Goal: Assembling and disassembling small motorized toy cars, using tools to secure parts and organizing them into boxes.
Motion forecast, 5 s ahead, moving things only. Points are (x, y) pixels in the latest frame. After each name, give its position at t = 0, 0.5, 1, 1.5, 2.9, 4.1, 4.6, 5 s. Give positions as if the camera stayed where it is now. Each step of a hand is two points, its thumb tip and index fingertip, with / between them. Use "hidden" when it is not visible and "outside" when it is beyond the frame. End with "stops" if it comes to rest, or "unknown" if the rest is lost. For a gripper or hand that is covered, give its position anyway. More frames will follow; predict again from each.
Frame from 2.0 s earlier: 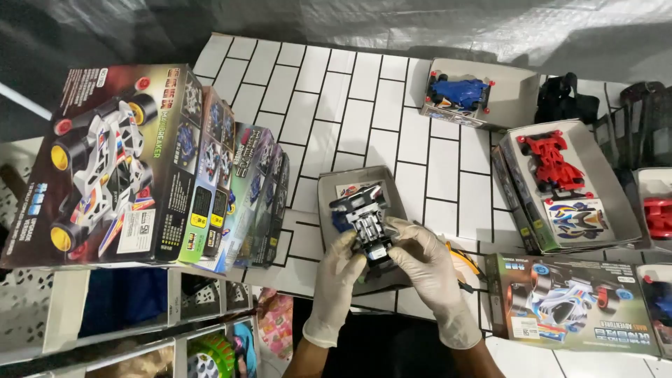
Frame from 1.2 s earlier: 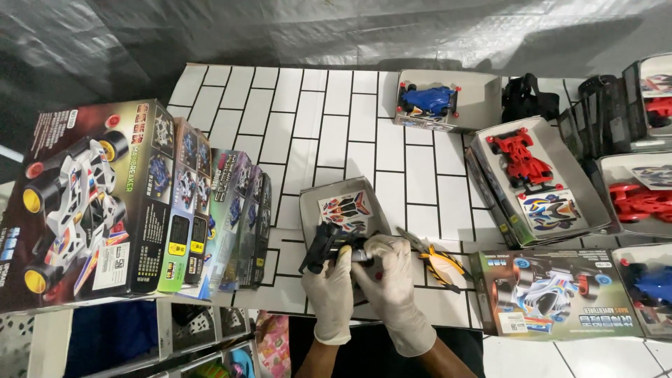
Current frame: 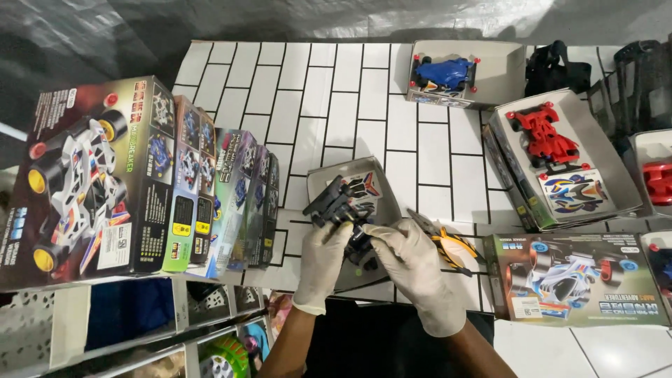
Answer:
black toy car chassis: (342, 217) (354, 218) (367, 223) (365, 220) (375, 206) (356, 206) (363, 205) (366, 207)
left hand: (351, 223)/(349, 217) (362, 234)/(361, 224) (369, 238)/(367, 223) (371, 235)/(369, 221) (387, 223)/(386, 201) (358, 219)/(351, 203) (356, 223)/(361, 214) (359, 219)/(364, 212)
right hand: (372, 236)/(372, 234) (366, 240)/(376, 239) (370, 239)/(376, 239) (367, 232)/(383, 230) (392, 220)/(400, 232) (383, 240)/(387, 243) (368, 234)/(385, 236) (367, 242)/(383, 235)

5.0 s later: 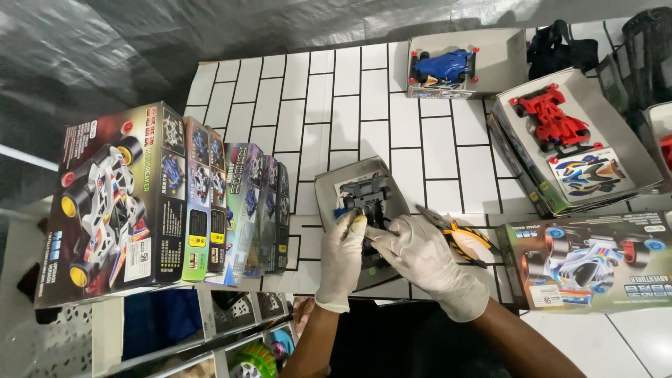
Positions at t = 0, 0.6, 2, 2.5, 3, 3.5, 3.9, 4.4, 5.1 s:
black toy car chassis: (370, 206) (377, 212) (346, 208) stops
yellow-handled pliers: (458, 233) (458, 233) (458, 233) (458, 233) (448, 228) (435, 246) (406, 251) (409, 253) (435, 249)
small silver motor: hidden hidden (372, 245) (373, 237) (370, 236) (365, 230) (362, 226) (365, 234) (374, 247)
left hand: (363, 218)/(368, 211) (370, 221)/(369, 213) (380, 246)/(367, 229) (372, 245)/(369, 228) (369, 241)/(365, 225) (365, 239)/(358, 222) (366, 236)/(357, 219) (372, 242)/(363, 222) (370, 225)/(371, 225)
right hand: (373, 240)/(388, 232) (375, 232)/(382, 229) (395, 249)/(383, 224) (398, 257)/(392, 223) (453, 247)/(463, 238) (435, 263)/(445, 260) (404, 271)/(415, 271) (408, 271)/(417, 269) (433, 263)/(442, 265)

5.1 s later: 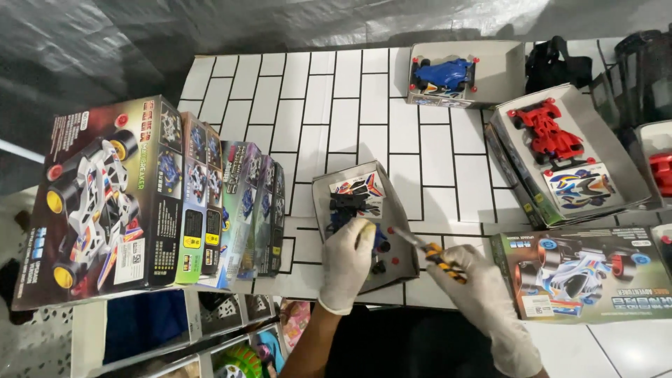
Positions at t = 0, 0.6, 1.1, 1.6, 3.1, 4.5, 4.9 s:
black toy car chassis: (345, 209) (346, 212) (353, 211) (368, 245) (358, 241) (360, 229) (360, 229)
yellow-handled pliers: (434, 254) (436, 227) (434, 221) (436, 232) stops
left hand: (371, 227)/(372, 227) (353, 223)/(327, 214) (343, 224)/(335, 220) (368, 234)/(355, 217) (358, 233)/(355, 224) (352, 239)/(359, 231) (353, 245)/(362, 241)
right hand: (431, 269)/(440, 271) (431, 264)/(439, 249) (422, 243)/(424, 237) (369, 229)/(373, 232) (356, 234)/(349, 224) (378, 260)/(379, 246) (377, 275)/(385, 288)

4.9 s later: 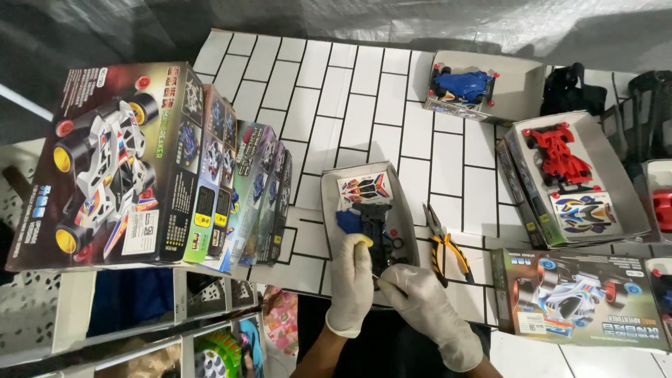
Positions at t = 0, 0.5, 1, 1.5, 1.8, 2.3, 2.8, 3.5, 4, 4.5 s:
thin metal axle rod: (375, 276) (399, 238) hidden hidden hidden hidden hidden hidden hidden hidden
left hand: (361, 245)/(369, 242) (350, 238)/(363, 229) (381, 256)/(388, 243) (386, 261)/(386, 261) (397, 261)/(399, 261) (370, 243)/(349, 235) (378, 245)/(370, 238) (388, 254)/(376, 211) (374, 243)/(370, 209) (364, 243)/(357, 207)
right hand: (383, 278)/(390, 291) (407, 250)/(413, 237) (395, 260)/(394, 246) (395, 265)/(400, 255) (407, 263)/(412, 258) (402, 236)/(403, 226) (384, 231)/(388, 211) (380, 233)/(378, 220) (375, 229)/(364, 219) (390, 223)/(383, 201)

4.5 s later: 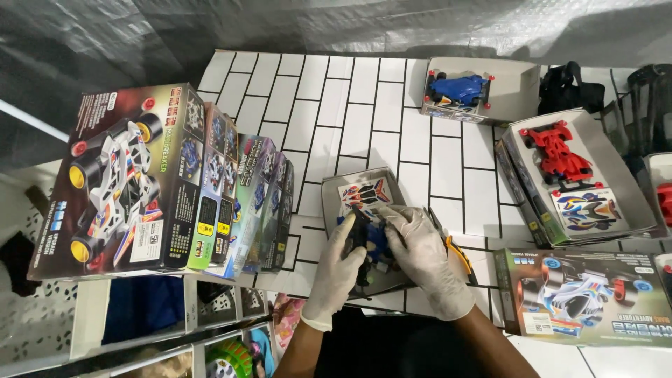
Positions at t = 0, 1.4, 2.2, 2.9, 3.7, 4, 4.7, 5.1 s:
gray box tray with blue car parts: (369, 231) (369, 231) (366, 237) (368, 233) (340, 253) (348, 260) (362, 239) (355, 276)
box lid with blue car picture: hidden hidden hidden hidden (390, 220) (416, 213) (424, 188) (383, 210)
left hand: (361, 248)/(353, 212) (353, 241)/(326, 214) (341, 210)/(323, 190) (335, 172)/(332, 169) (297, 255)/(290, 245) (310, 255)/(303, 245) (329, 231)/(317, 211) (325, 221)/(335, 209)
right hand: (388, 227)/(380, 206) (397, 234)/(400, 217) (402, 235)/(408, 232) (400, 224)/(403, 223) (408, 251)/(414, 224) (458, 224)/(453, 208) (437, 247)/(470, 206) (387, 253)/(363, 236)

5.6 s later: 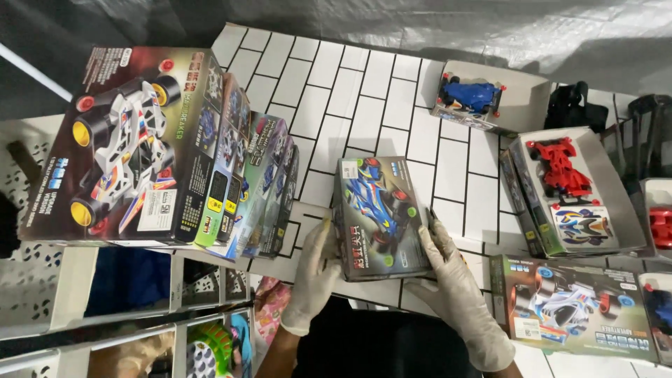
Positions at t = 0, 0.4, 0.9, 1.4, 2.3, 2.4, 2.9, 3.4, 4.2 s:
gray box tray with blue car parts: (376, 231) (376, 229) (377, 227) (381, 216) (122, 158) (123, 160) (119, 147) hidden hidden
box lid with blue car picture: (381, 217) (381, 218) (381, 220) (385, 209) (104, 151) (105, 152) (108, 131) (162, 131) (162, 131)
gray box tray with red car: (573, 190) (573, 190) (573, 190) (573, 190) (573, 190) (573, 190) (573, 190) (577, 185) (413, 229)
left hand: (335, 261)/(328, 217) (358, 281)/(363, 249) (363, 290)/(365, 256) (359, 274)/(337, 241) (11, 224)/outside (13, 217)/outside outside/(5, 145) (220, 292)/(226, 270) (382, 247)/(372, 222)
right hand: (408, 285)/(419, 229) (415, 279)/(412, 239) (411, 287)/(412, 241) (411, 275)/(428, 244) (489, 291)/(487, 276) (482, 291)/(480, 275) (434, 291)/(427, 266) (540, 242)/(564, 226) (397, 284)/(394, 265)

